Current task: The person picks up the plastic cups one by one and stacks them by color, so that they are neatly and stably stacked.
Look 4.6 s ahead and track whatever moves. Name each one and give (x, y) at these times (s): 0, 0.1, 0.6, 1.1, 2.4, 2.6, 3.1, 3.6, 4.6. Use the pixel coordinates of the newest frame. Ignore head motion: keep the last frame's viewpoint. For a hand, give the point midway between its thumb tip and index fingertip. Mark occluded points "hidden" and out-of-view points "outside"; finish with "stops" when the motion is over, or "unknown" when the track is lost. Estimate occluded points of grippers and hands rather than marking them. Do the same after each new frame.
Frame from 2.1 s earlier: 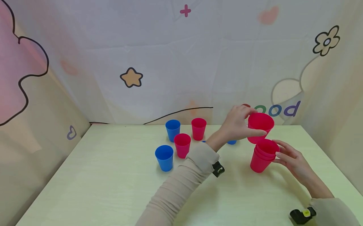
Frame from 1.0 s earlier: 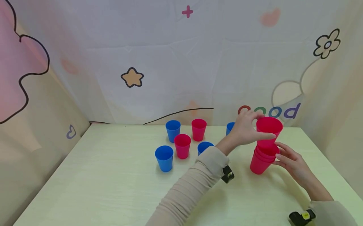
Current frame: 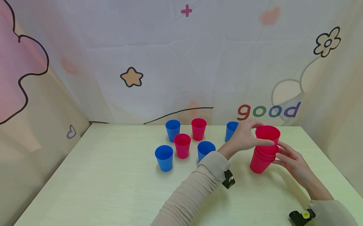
red plastic cup: (267, 139) (267, 141) (268, 144) (267, 148) stops
left hand: (264, 132) (264, 133) (265, 136) (262, 140) (237, 143) (232, 144) (221, 147) (208, 148) (184, 139)

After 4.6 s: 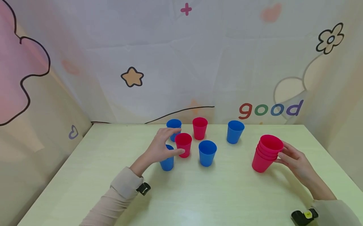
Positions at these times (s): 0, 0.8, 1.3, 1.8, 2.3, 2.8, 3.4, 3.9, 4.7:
red plastic cup: (184, 144) (184, 144) (184, 144) (183, 144) (183, 142) (183, 138) (184, 134) (188, 131) (205, 122)
left hand: (185, 138) (182, 135) (184, 137) (184, 138) (184, 136) (184, 132) (186, 129) (189, 125) (203, 117)

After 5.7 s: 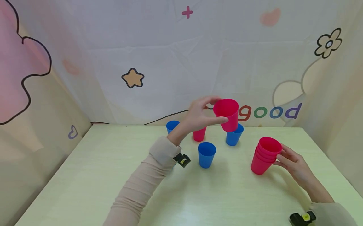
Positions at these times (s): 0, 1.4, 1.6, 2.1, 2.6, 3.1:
red plastic cup: (227, 115) (258, 112) (261, 116) (264, 125) (266, 132) (268, 136)
left hand: (223, 109) (252, 107) (254, 110) (257, 118) (260, 125) (262, 129)

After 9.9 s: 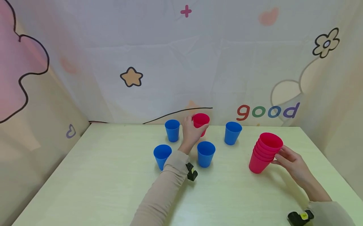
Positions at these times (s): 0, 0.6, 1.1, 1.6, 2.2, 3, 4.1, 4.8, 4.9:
red plastic cup: (201, 124) (202, 123) (203, 121) (206, 118) (214, 114) (232, 110) (260, 117) (270, 123) (270, 125)
left hand: (201, 119) (202, 117) (203, 115) (206, 113) (213, 108) (230, 105) (256, 109) (265, 115) (265, 115)
right hand: (269, 146) (274, 138) stops

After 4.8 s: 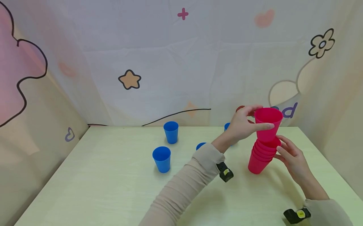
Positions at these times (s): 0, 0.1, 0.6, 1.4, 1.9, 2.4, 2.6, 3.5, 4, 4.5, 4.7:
red plastic cup: (268, 124) (268, 125) (271, 126) (269, 133) (270, 137) (269, 140) stops
left hand: (263, 115) (263, 116) (265, 117) (264, 126) (266, 130) (266, 135) (265, 135) (242, 135) (224, 142) (204, 148) (195, 150)

